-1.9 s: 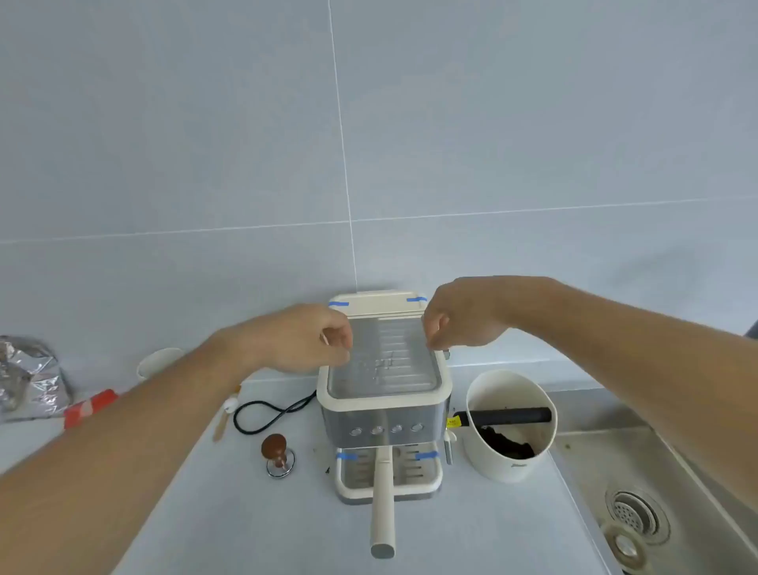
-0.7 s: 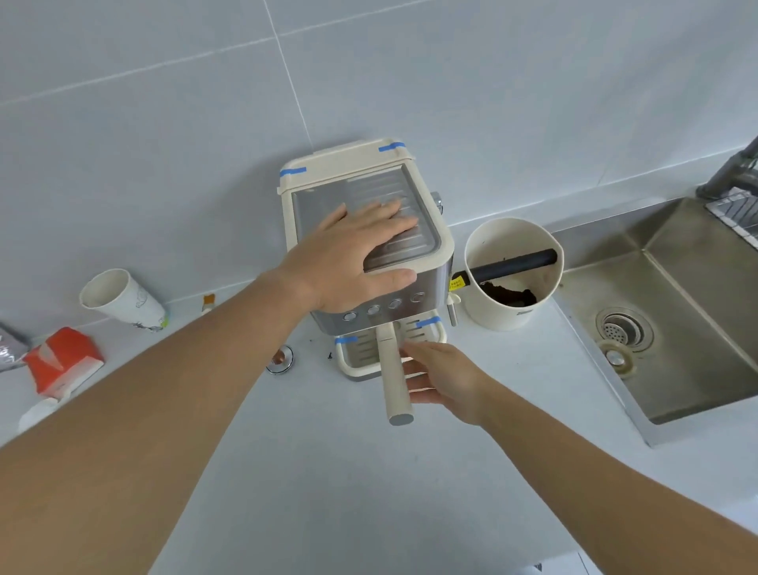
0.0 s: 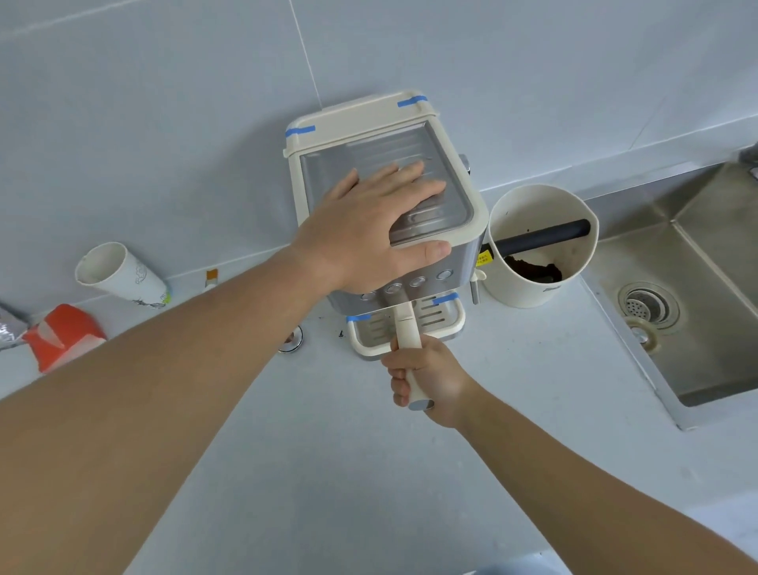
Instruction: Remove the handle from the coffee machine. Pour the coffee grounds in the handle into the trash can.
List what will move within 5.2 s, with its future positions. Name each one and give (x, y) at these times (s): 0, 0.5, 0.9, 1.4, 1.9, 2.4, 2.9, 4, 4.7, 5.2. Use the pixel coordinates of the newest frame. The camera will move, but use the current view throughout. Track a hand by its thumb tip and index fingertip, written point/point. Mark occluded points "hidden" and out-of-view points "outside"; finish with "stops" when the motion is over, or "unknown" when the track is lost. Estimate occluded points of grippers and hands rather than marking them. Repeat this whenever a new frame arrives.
portafilter with cream handle: (410, 343) (367, 342) (348, 335) (345, 337) (382, 380) (471, 412) (609, 376) (595, 243) (570, 237) (575, 235)
left hand: (443, 242)/(442, 180) (444, 239)/(443, 182) (428, 217)/(430, 177) (417, 212)/(430, 175) (420, 211)/(432, 174) (419, 217)/(429, 180) (419, 214)/(427, 177) (455, 195)/(430, 161) stops
right hand: (385, 368)/(401, 360) (338, 359)/(352, 352) (317, 333)/(333, 335) (308, 331)/(327, 338) (340, 403)/(362, 401) (429, 453)/(452, 446) (551, 423)/(573, 415) (564, 278)/(561, 272) (561, 288)/(563, 256) (566, 284)/(567, 259)

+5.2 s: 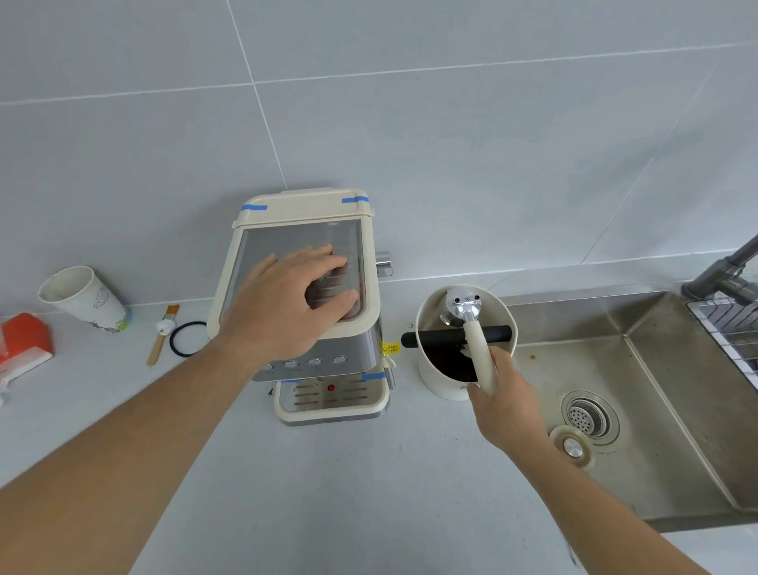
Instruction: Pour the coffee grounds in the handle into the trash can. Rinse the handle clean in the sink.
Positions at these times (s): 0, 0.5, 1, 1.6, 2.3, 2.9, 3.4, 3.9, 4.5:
portafilter with cream handle: (476, 341) (477, 339) (479, 338) (494, 373) (562, 444) (718, 394) outside outside outside
left hand: (350, 290)/(345, 255) (351, 288)/(344, 253) (351, 290)/(346, 254) (351, 291)/(346, 256) (348, 291)/(344, 258) (415, 276)/(406, 259) (740, 326)/(732, 326) outside outside
right hand: (476, 384)/(481, 360) (477, 380)/(481, 363) (479, 379)/(483, 360) (479, 395)/(474, 394) (556, 462)/(514, 438) (738, 414)/(660, 390) outside outside outside

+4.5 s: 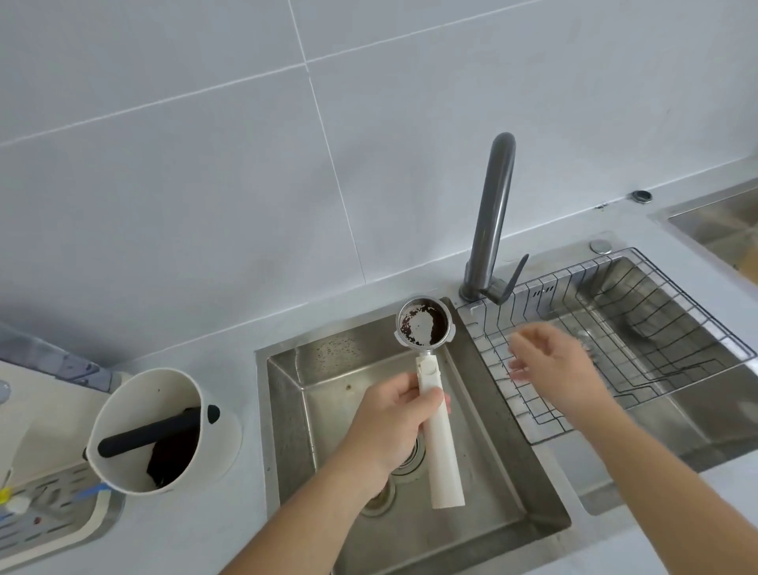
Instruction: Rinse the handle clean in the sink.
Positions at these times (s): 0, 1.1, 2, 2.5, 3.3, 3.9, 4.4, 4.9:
portafilter with cream handle: (432, 400) (457, 399) (459, 391) (459, 392) (444, 400) (444, 404) (450, 389) (459, 367)
left hand: (440, 395)/(448, 396) (464, 390)/(476, 388) (464, 382)/(477, 381) (466, 382)/(479, 384) (452, 391)/(466, 395) (452, 393)/(463, 391) (457, 376)/(464, 374) (464, 349)/(471, 352)
right hand: (513, 335)/(509, 338) (530, 269)/(523, 273) stops

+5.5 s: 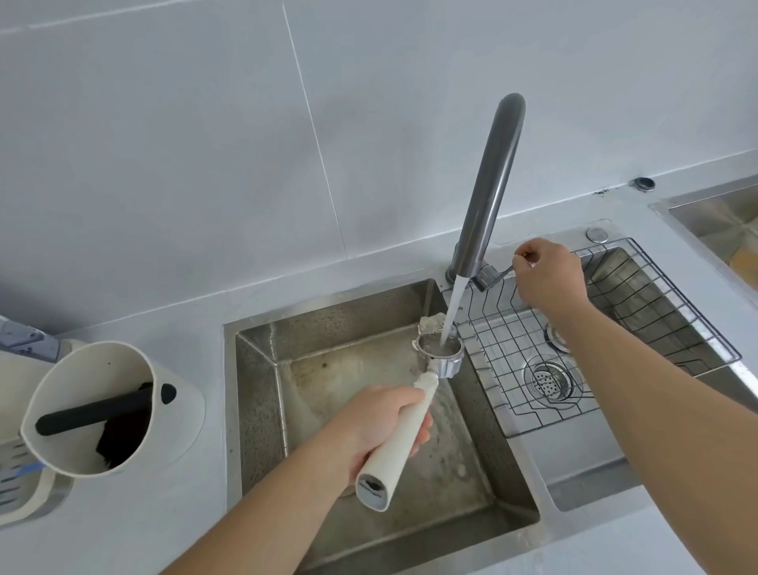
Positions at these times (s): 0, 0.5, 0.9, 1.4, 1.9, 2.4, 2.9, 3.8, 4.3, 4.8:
portafilter with cream handle: (415, 409) (397, 407) (422, 395) (431, 398) (407, 409) (420, 383) (431, 384) (400, 407) (409, 402) (365, 403)
left hand: (422, 399)/(431, 408) (408, 399)/(420, 400) (431, 388)/(443, 382) (440, 382)/(455, 390) (421, 395)/(427, 395) (429, 375)/(441, 369) (439, 369)/(450, 378) (409, 396)/(421, 389) (417, 391)/(428, 392) (384, 400)/(377, 371)

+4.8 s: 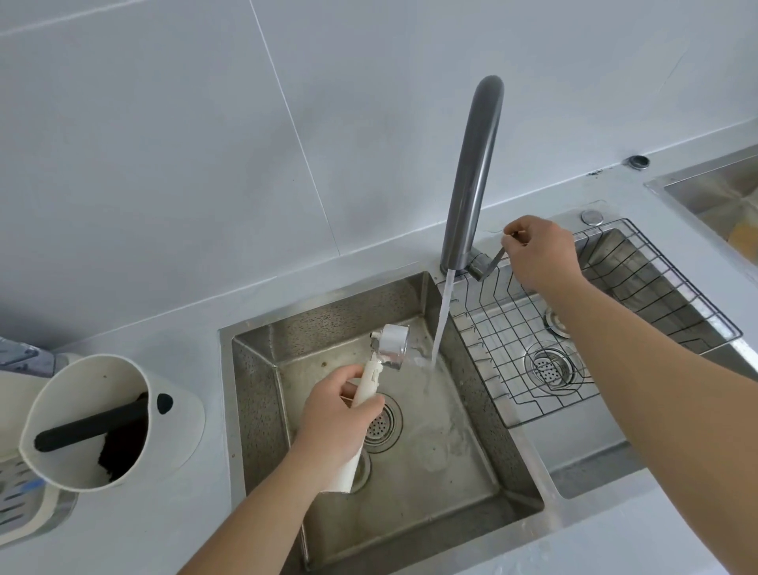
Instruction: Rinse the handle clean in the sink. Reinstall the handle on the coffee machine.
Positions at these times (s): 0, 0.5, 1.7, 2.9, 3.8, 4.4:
portafilter with cream handle: (362, 401) (343, 394) (297, 449) (275, 500) outside outside
left hand: (382, 397)/(374, 368) (359, 398)/(354, 364) (314, 451)/(308, 418) (278, 478)/(291, 458) outside outside
right hand: (509, 234)/(505, 231) (506, 229)/(501, 227) (473, 291)/(473, 271) outside/(274, 556) outside outside

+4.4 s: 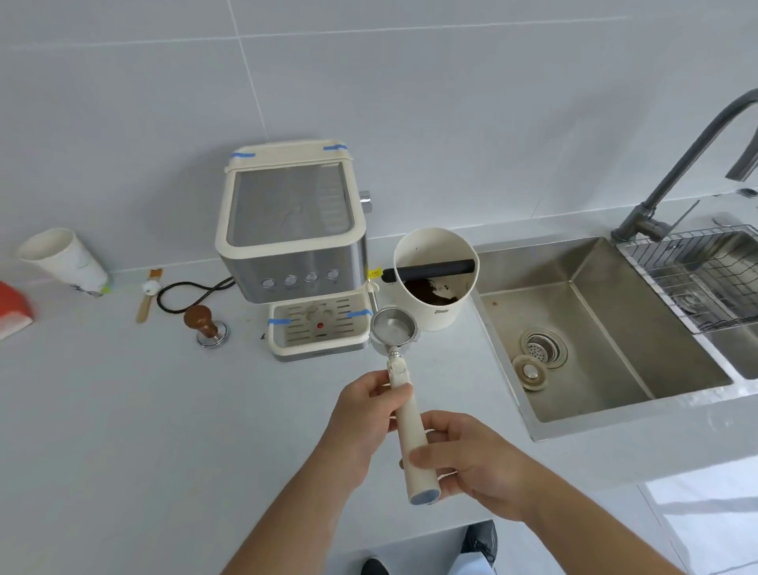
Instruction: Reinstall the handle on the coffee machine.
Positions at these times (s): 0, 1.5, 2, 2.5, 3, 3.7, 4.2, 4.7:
portafilter with cream handle: (404, 401) (311, 348) (303, 330) (282, 326) (264, 323) (244, 317) (255, 321) (290, 330)
left hand: (407, 388)/(410, 381) (310, 222)/(309, 195) (304, 215)/(305, 192) stops
right hand: (410, 461)/(395, 440) (308, 392)/(308, 361) (294, 361)/(298, 336) (262, 355)/(278, 332) (236, 345)/(261, 325) (208, 329)/(241, 316) (223, 346)/(246, 319) (256, 361)/(273, 335)

